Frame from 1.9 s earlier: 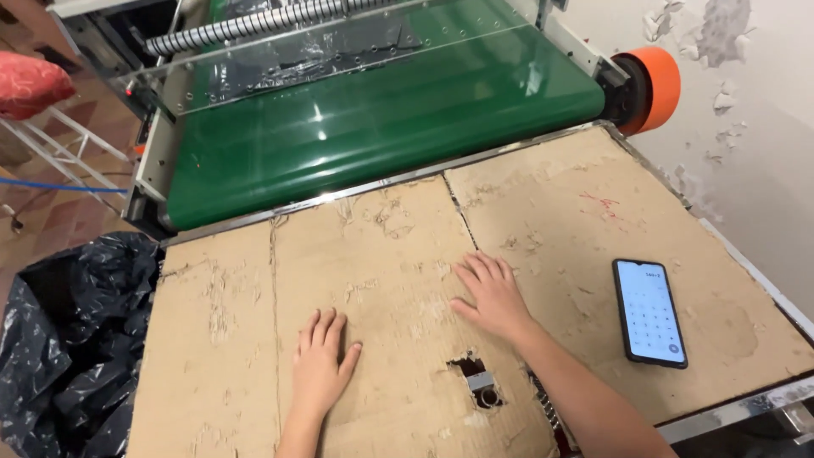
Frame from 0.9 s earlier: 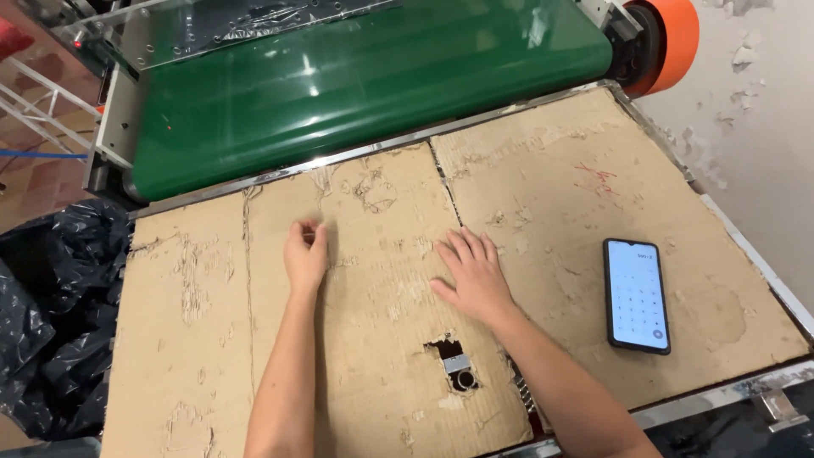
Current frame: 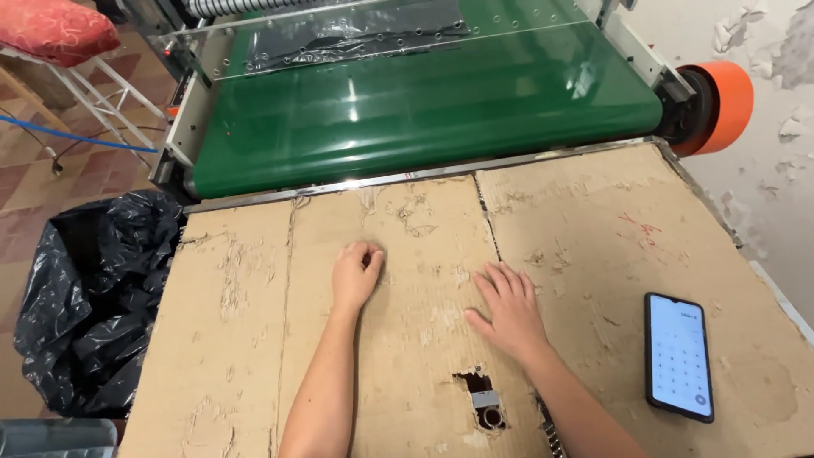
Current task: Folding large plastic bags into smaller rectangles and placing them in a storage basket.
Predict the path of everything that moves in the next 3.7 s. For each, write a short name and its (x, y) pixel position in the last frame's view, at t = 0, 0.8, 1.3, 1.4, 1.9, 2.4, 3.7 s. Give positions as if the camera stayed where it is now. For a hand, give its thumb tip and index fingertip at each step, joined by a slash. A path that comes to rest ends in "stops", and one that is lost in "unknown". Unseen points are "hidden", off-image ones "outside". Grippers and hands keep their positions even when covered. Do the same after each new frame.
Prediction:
right hand: (466, 310)/(475, 277) (465, 309)/(474, 278) (466, 309)/(475, 277) (466, 309)/(476, 278) (468, 307)/(476, 276) (570, 397)/(586, 399) (646, 344)/(716, 339)

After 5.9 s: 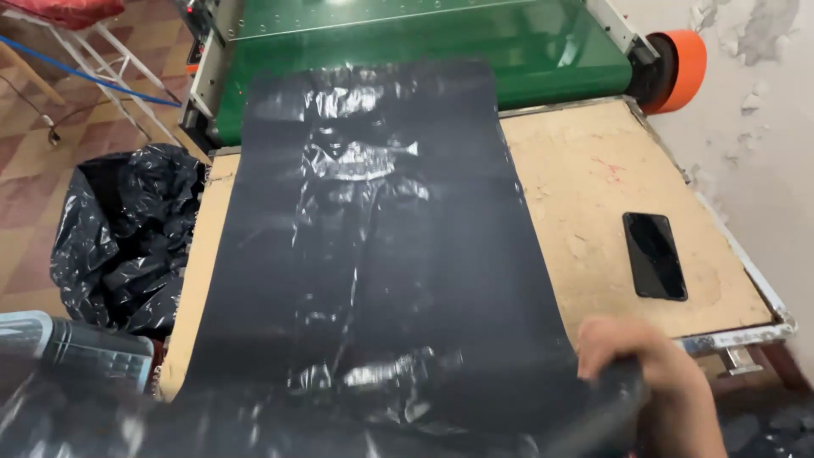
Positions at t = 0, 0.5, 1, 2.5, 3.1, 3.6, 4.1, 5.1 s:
black plastic bag: (375, 267) (372, 201) (377, 216) (382, 238) (387, 284) (385, 291) (389, 262) (353, 272)
left hand: (14, 221)/(8, 224) (235, 264)/(210, 271) (215, 332)/(204, 351) (385, 195)/(380, 187) (237, 200)/(222, 210) (306, 206)/(299, 187) (233, 170)/(226, 168) (254, 336)/(246, 315)
right hand: (607, 366)/(592, 378) (495, 215)/(516, 214) (564, 290)/(582, 266) (468, 121)/(471, 105) (538, 197)/(521, 197) (423, 198)/(427, 169) (490, 144)/(491, 135) (468, 317)/(482, 292)

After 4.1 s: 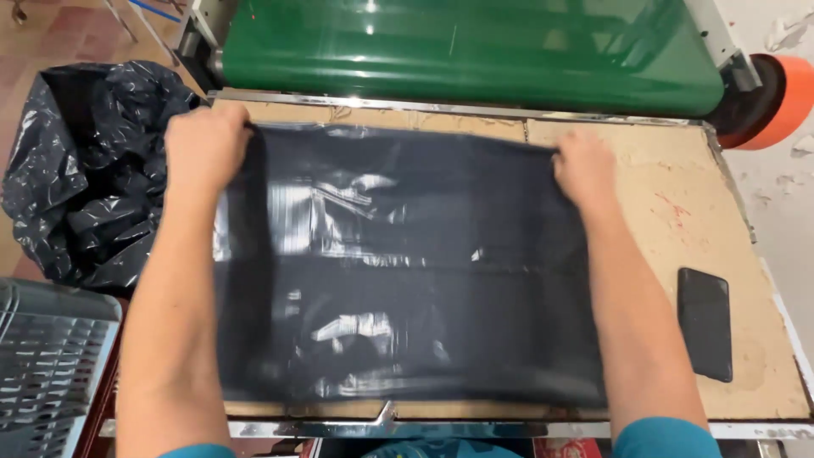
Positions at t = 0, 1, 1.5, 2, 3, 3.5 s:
black plastic bag: (407, 265) (383, 287) (389, 288) (399, 289) (450, 297) (455, 300)
left hand: (244, 132)/(235, 128) (249, 350)/(242, 322) (400, 288)/(378, 243) (287, 349)/(260, 291) (351, 283)/(377, 289) (364, 294)/(354, 306)
right hand: (555, 156)/(559, 146) (503, 372)/(520, 340) (400, 272)/(418, 235) (528, 270)/(569, 244) (480, 353)/(432, 349) (467, 399)/(453, 376)

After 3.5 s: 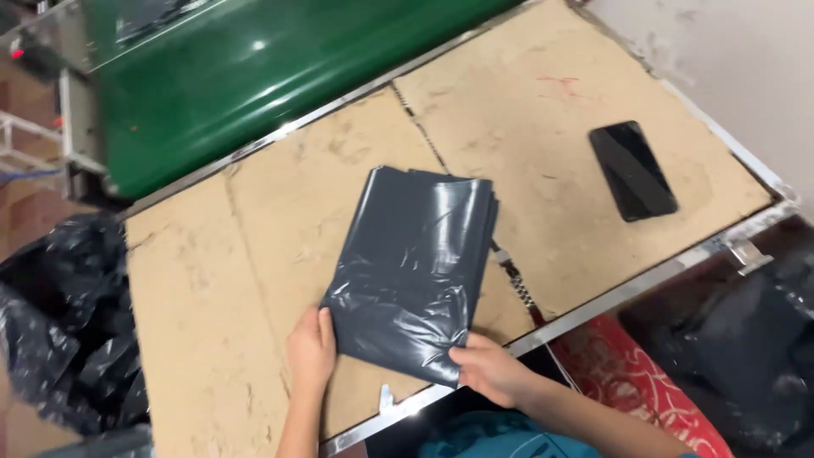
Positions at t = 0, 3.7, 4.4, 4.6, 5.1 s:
black plastic bag: (413, 270) outside outside outside hidden
left hand: (322, 310)/(323, 324) outside (260, 300)/(252, 281) (314, 254)/(313, 244) (323, 243)/(327, 244)
right hand: (446, 350)/(429, 337) (420, 302)/(418, 289) (416, 217)/(420, 219) (430, 207)/(431, 202) (413, 218)/(411, 173)

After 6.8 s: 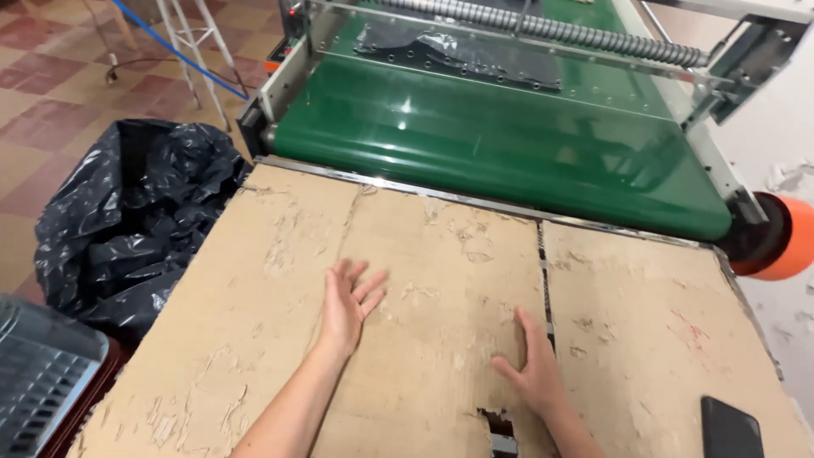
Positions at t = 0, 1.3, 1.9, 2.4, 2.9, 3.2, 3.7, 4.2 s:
left hand: (326, 270)/(349, 257) (414, 323)/(414, 327) (414, 322)/(413, 326) (415, 321)/(413, 326) (414, 321)/(413, 326) (414, 322)/(413, 326) (413, 306)/(415, 306) (405, 186)/(412, 195)
right hand: (491, 357)/(517, 310) (484, 364)/(489, 330) stops

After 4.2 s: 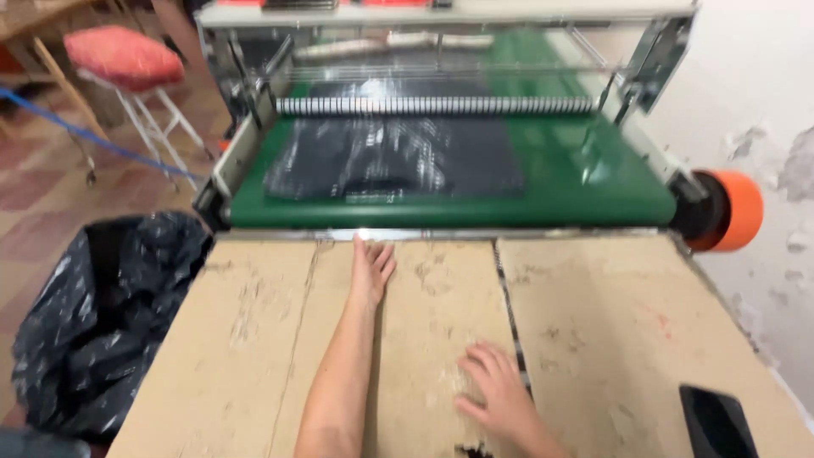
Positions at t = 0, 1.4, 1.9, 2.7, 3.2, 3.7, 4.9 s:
black plastic bag: (397, 146) outside (395, 371) (381, 427) (376, 397) (376, 356) (392, 432)
left hand: (353, 237)/(368, 242) outside (191, 436)/(159, 418) outside (371, 385)/(370, 349) (375, 361)/(371, 325) (228, 309)/(220, 310)
right hand: (455, 397)/(459, 363) outside (570, 457)/(594, 416) outside outside/(384, 423) (489, 256)/(514, 248) (559, 366)/(549, 365)

